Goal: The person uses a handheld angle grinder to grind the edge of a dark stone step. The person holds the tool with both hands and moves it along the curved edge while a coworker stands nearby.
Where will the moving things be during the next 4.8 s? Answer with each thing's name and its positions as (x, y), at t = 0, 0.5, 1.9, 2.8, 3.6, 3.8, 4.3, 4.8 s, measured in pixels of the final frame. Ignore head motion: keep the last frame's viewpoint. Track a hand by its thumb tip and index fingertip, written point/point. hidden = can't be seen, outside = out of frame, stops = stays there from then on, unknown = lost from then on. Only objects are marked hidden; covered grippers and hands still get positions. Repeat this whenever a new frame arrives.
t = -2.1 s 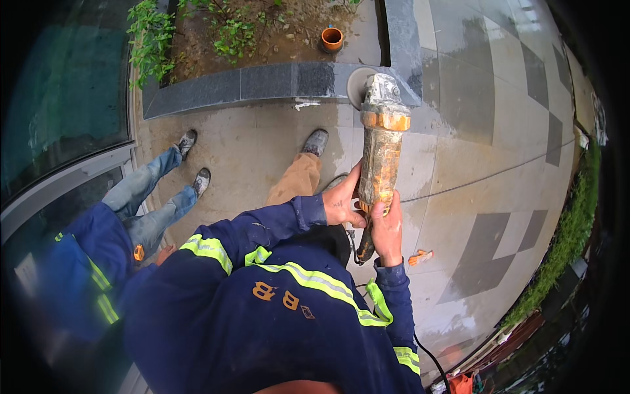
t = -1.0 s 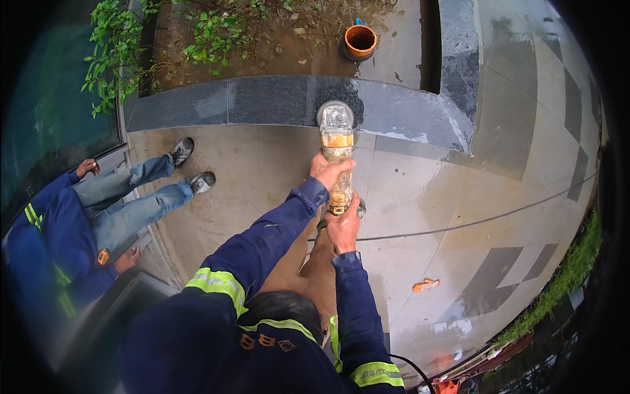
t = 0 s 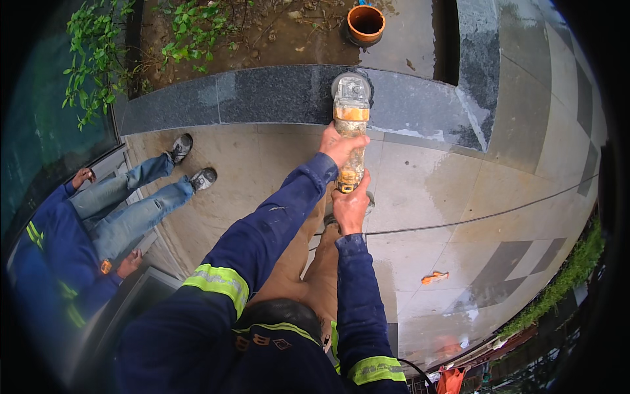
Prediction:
dusty orange angle grinder: (351, 129) (353, 129) (349, 129) (347, 131) (334, 141) (341, 136) stops

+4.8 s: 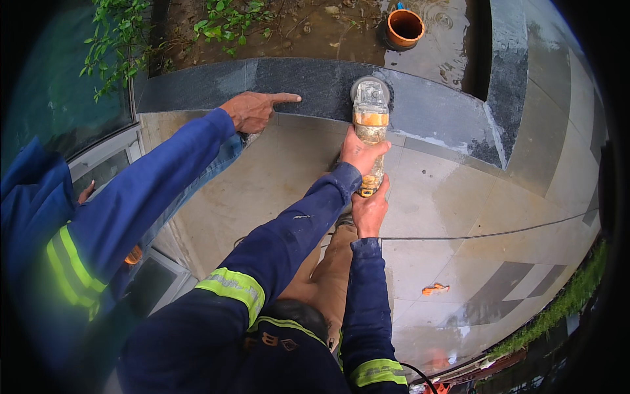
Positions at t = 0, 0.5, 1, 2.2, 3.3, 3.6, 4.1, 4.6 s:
dusty orange angle grinder: (370, 133) (370, 136) (364, 138) (357, 139) (361, 140) (351, 140) stops
left hand: (386, 144)/(367, 128) (387, 147)/(367, 131) (380, 149)/(360, 134) (374, 149)/(354, 135) (379, 150)/(360, 134) (370, 148)/(352, 132) stops
right hand: (358, 193)/(384, 174) (357, 195)/(384, 176) (352, 198)/(378, 179) (347, 197)/(372, 179) (349, 197)/(375, 180) (347, 197)/(370, 178) stops

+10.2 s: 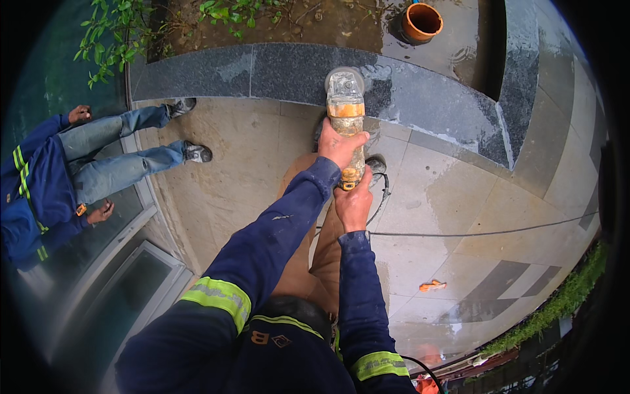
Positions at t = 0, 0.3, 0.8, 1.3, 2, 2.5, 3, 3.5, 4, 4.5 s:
left hand: (364, 134)/(344, 118) (373, 138)/(353, 121) (370, 135)/(348, 119) (367, 137)/(346, 119) (368, 144)/(348, 128) (366, 136)/(346, 120) (370, 136)/(348, 119) (365, 147)/(344, 130) stops

